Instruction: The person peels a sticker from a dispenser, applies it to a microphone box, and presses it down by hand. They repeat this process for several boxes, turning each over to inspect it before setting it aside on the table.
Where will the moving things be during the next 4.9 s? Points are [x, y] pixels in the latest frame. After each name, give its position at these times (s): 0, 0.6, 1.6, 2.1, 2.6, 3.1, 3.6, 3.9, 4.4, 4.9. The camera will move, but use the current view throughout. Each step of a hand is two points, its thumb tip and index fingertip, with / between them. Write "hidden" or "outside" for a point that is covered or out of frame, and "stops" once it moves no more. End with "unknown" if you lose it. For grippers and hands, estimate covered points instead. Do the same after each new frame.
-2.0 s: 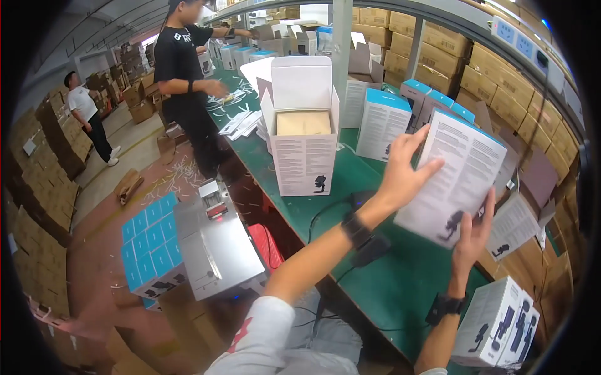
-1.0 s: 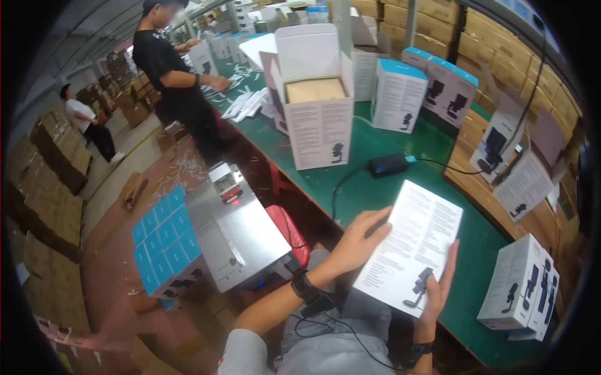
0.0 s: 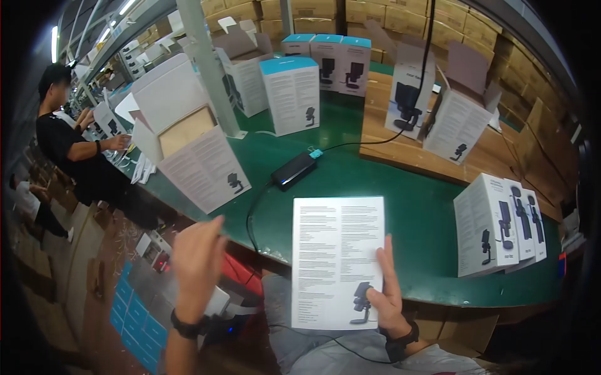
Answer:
white microphone box with blue top: [338, 262] [331, 262] [339, 251] [338, 252] [335, 252] [332, 251] [340, 249] [423, 219] [456, 220] [456, 220]
white microphone box with blue top: [291, 96] [291, 96] [291, 96] [291, 96] [291, 96] [291, 96] [291, 96] [291, 96] [291, 96] [345, 103]
left hand: [221, 239]/[218, 221] [324, 196]/[336, 183] [170, 258]/[159, 241] [159, 265]/[153, 255] [329, 325]/[337, 316] [331, 325]/[330, 314] [333, 311]/[301, 267] [435, 289]/[454, 244] [345, 92]/[328, 66] [338, 117]/[334, 87]
right hand: [369, 291]/[376, 249] [366, 291]/[369, 251] [379, 269]/[379, 231] [376, 270]/[378, 233] [373, 272]/[373, 232] [372, 273]/[373, 234] [384, 272]/[389, 236] [466, 299]/[473, 280] [412, 297]/[406, 295] [401, 285]/[396, 280]

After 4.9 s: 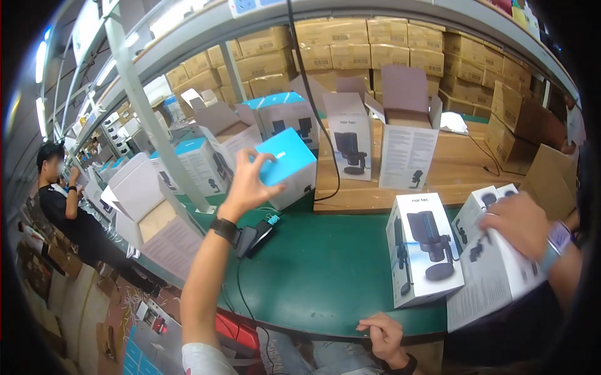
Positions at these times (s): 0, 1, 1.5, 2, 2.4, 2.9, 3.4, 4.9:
white microphone box with blue top: [285, 169] [319, 311] [311, 316] [302, 317] [299, 320] [302, 318] [315, 316] [296, 309]
left hand: [281, 184]/[272, 157] [190, 318]/[179, 305] [159, 327]/[155, 322] [210, 287]/[205, 276] [259, 272]/[259, 264] [268, 284]/[267, 273] [196, 322]/[186, 310] outside/[310, 370]
right hand: [371, 325]/[363, 322] [345, 355]/[337, 340] [344, 356]/[335, 339] [344, 360]/[328, 344] [342, 362]/[326, 348] [343, 361]/[329, 346] [345, 355]/[337, 342] [328, 361]/[324, 335]

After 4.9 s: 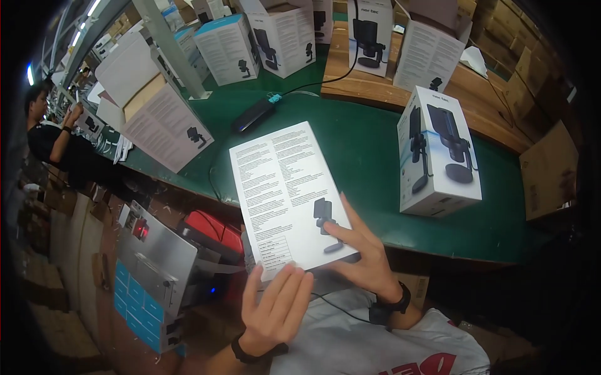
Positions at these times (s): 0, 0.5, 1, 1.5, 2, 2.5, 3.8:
left hand: [298, 286]/[303, 272] [300, 280]/[306, 268] [286, 280]/[287, 270] [308, 288]/[310, 274] [290, 260]/[301, 249] [297, 260]/[304, 245] [308, 278]/[314, 263]
right hand: [322, 265]/[324, 226] [322, 264]/[323, 228] [321, 266]/[323, 226] [323, 264]/[325, 225] [320, 265]/[322, 231] [322, 263]/[310, 259] [319, 265]/[341, 240]

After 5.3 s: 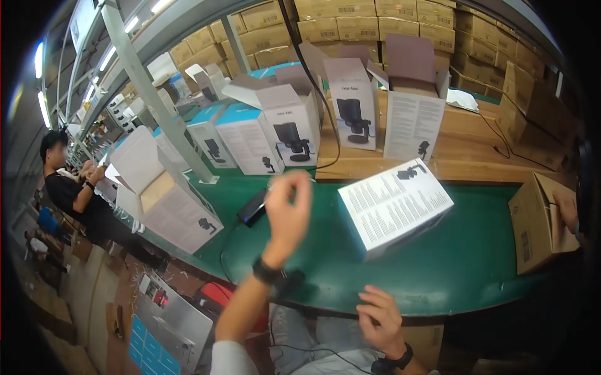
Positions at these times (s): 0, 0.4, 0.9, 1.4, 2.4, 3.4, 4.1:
white microphone box with blue top: [249, 141] [249, 141] [221, 149] [273, 246] [256, 282] [256, 294] [283, 263]
left hand: [306, 186]/[297, 171] [261, 133]/[230, 117] [224, 140]/[197, 129] [274, 272]/[216, 243] [154, 301]/[150, 296] [199, 315]/[188, 300] [161, 304]/[149, 293]
right hand: [355, 319]/[356, 315] [307, 279]/[309, 245] [361, 255]/[387, 222] [291, 299]/[314, 235] [276, 327]/[287, 255] [275, 337]/[280, 267] [288, 311]/[296, 258]

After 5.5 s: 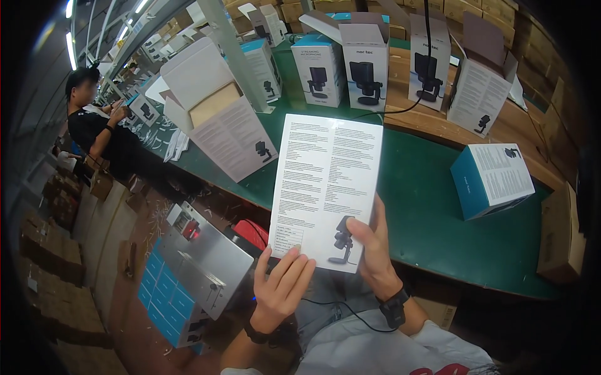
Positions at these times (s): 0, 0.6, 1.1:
white microphone box with blue top: [325, 192] [362, 185] [423, 172]
left hand: [304, 272]/[310, 263] [358, 277]/[331, 249] [375, 189]/[369, 158]
right hand: [351, 220]/[359, 188] [389, 216]/[380, 205] [443, 196]/[423, 187]

